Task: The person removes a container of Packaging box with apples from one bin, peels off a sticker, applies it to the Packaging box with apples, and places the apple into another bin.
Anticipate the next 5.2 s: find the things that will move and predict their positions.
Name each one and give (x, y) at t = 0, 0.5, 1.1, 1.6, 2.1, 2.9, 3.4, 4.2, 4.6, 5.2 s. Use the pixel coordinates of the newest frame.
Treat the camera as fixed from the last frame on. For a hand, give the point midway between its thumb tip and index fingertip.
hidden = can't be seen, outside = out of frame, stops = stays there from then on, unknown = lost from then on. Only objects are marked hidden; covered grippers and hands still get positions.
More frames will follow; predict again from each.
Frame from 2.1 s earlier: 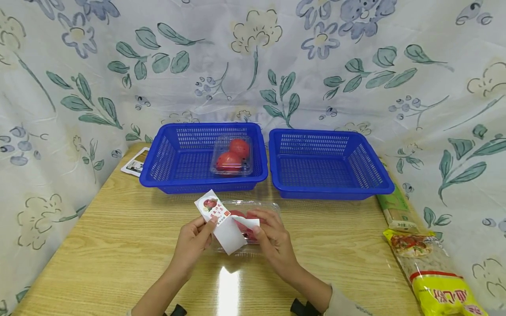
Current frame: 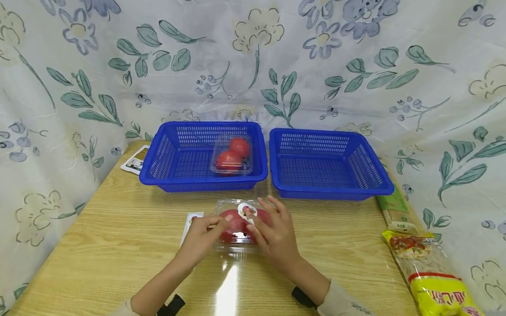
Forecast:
left hand: (226, 224) (240, 225) (234, 227) (240, 230) (238, 231) (237, 231) (237, 233) (232, 232) (241, 221) (239, 221)
right hand: (243, 222) (239, 225) (246, 208) (247, 211) (247, 211) (247, 212) (246, 213) (246, 215) (247, 221) (247, 223)

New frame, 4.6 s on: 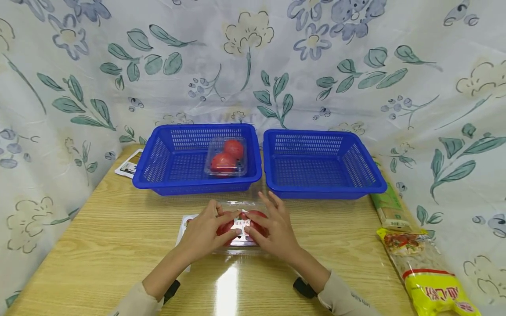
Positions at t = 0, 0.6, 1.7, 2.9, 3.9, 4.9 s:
clear plastic box of apples: (242, 227) (242, 227) (239, 227) (244, 224) (288, 164) (304, 151)
apple label sticker: (241, 225) (241, 225) (242, 222) (246, 220) (292, 157) (304, 142)
left hand: (235, 222) (233, 222) (213, 230) (213, 226) (243, 188) (273, 179)
right hand: (241, 223) (241, 225) (258, 225) (268, 211) (310, 162) (317, 152)

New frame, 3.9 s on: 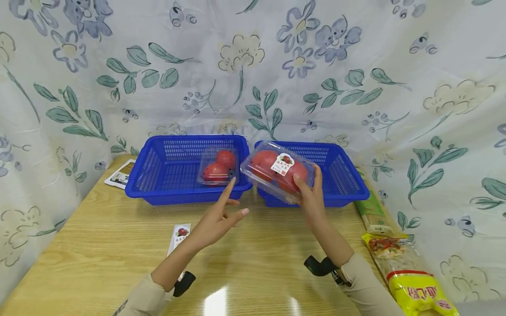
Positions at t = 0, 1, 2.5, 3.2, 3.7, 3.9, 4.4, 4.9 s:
clear plastic box of apples: (278, 171) (293, 159) (288, 167) (280, 171) stops
apple label sticker: (282, 164) (293, 151) (285, 160) (280, 165) stops
left hand: (236, 193) (265, 186) (266, 186) (265, 186) (265, 186) (265, 186) (251, 188) (184, 179)
right hand: (299, 169) (305, 161) (295, 165) (282, 166) (281, 167) (280, 167) (282, 166) (232, 160)

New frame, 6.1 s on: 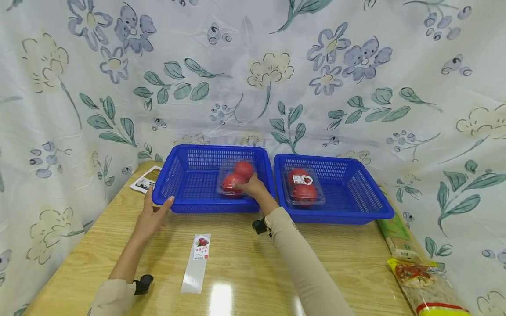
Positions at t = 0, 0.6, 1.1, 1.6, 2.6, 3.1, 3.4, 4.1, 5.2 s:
clear plastic box of apples: (236, 178) (223, 177) (206, 177) (193, 177) (193, 175) (198, 172) (204, 171) (221, 179) (249, 252)
left hand: (155, 190) (158, 190) (158, 190) (158, 190) (159, 190) (159, 190) (158, 190) (151, 185) (215, 226)
right hand: (238, 179) (226, 180) (211, 178) (199, 178) (198, 172) (205, 170) (212, 171) (234, 179) (267, 244)

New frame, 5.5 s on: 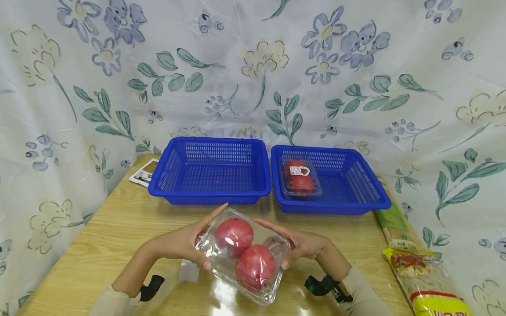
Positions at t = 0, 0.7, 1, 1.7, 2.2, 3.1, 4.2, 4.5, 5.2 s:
clear plastic box of apples: (244, 254) (244, 256) (239, 246) (244, 240) stops
white sticker backing strip: (189, 269) (189, 269) (189, 269) (189, 269) (189, 269) (189, 269) (196, 246) (189, 243) (200, 239)
apple label sticker: (197, 237) (197, 237) (197, 237) (197, 237) (197, 237) (197, 237) (199, 236) (192, 227) (208, 221)
left hand: (214, 232) (215, 240) (211, 234) (218, 236) (222, 239) (196, 239) (184, 255) (186, 257) (197, 246)
right hand: (262, 242) (263, 240) (268, 229) (265, 235) (265, 245) (273, 239) (268, 239) (261, 241) (227, 239)

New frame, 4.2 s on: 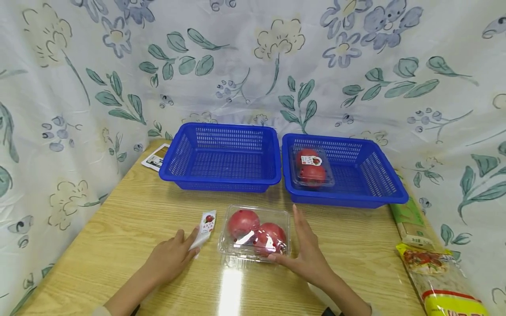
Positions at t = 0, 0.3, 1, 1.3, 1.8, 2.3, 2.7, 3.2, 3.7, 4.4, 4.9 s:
white sticker backing strip: (203, 234) (197, 231) (207, 228) (223, 234) (230, 241) (232, 240) (229, 236) (202, 227) (205, 228) (201, 248) (201, 248)
apple label sticker: (208, 223) (201, 214) (217, 210) (235, 218) (240, 219) (244, 216) (259, 209) (269, 199) (264, 210) (262, 213) (257, 221)
left hand: (193, 240) (195, 242) (205, 233) (221, 241) (233, 246) (232, 246) (218, 246) (197, 231) (193, 237) (182, 239) (246, 211)
right hand: (276, 230) (269, 232) (234, 228) (227, 225) (228, 228) (233, 224) (254, 211) (260, 208) (256, 218) (253, 221) (248, 224)

